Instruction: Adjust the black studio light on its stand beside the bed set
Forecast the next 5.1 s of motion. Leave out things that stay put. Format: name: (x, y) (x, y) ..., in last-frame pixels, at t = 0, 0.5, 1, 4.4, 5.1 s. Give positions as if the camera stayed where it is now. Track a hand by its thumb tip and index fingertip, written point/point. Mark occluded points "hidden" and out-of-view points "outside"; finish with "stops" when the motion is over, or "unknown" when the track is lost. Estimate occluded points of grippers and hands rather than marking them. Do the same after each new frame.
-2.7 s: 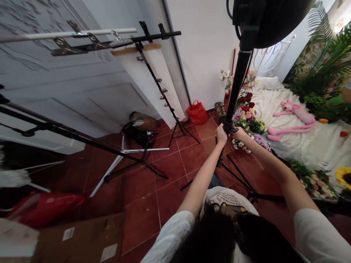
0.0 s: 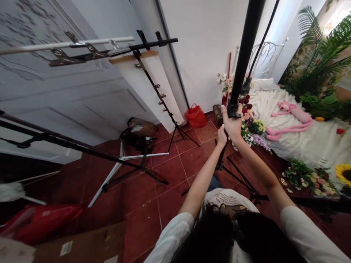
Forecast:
black studio light with round reflector on stand: (238, 84) (237, 87) (235, 87) (230, 110) (230, 110)
boxy black studio light on stand: (313, 202) (313, 202) (313, 202) (313, 202) outside
right hand: (223, 106)/(228, 99) (229, 123)/(231, 113) (232, 139)/(228, 135) (291, 188)/(288, 191) (325, 214)/(306, 215)

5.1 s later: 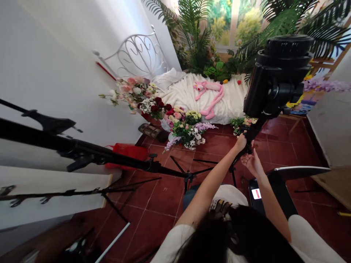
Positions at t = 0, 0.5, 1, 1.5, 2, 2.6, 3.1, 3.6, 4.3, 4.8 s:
boxy black studio light on stand: (266, 110) (263, 112) (262, 113) (262, 115) (263, 115) (276, 94) (282, 87) (280, 89) stops
right hand: (253, 147)/(247, 157) (251, 148)/(251, 159) (250, 149)/(253, 157) (248, 156)/(255, 160) (243, 131)/(253, 123) (249, 121)/(256, 113) (250, 111)/(260, 103) (248, 150)/(257, 149) (258, 148)/(252, 163) (244, 152)/(252, 159)

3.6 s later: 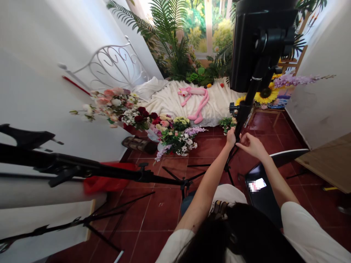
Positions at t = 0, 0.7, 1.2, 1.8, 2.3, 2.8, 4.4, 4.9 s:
black studio light with round reflector on stand: (66, 165) (66, 165) (66, 165) (66, 165) (66, 165) (66, 165) (7, 154) (10, 158)
boxy black studio light on stand: (254, 86) (253, 88) (253, 88) (252, 88) (250, 91) (251, 92) (191, 162) (191, 162)
left hand: (234, 124)/(238, 134) (233, 127)/(239, 134) (234, 125)/(240, 133) (236, 125)/(239, 135) (236, 124)/(239, 136) (234, 125)/(239, 137) (111, 180)/(139, 170) (111, 179)/(139, 170)
right hand: (236, 143)/(244, 142) (245, 140)/(242, 155) (234, 146)/(242, 152) (235, 145)/(242, 153) (236, 142)/(240, 154) (239, 143)/(241, 154) (152, 161)/(145, 163) (149, 162)/(146, 167)

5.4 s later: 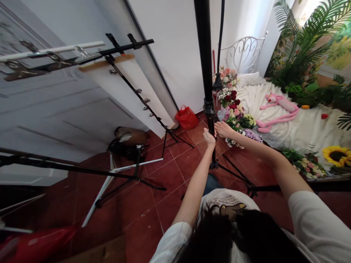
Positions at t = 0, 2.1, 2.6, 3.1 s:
black studio light with round reflector on stand: (208, 91) (209, 78) stops
right hand: (217, 132)/(214, 130) (202, 126)/(208, 124) (207, 135)/(211, 126) (218, 130)/(216, 130)

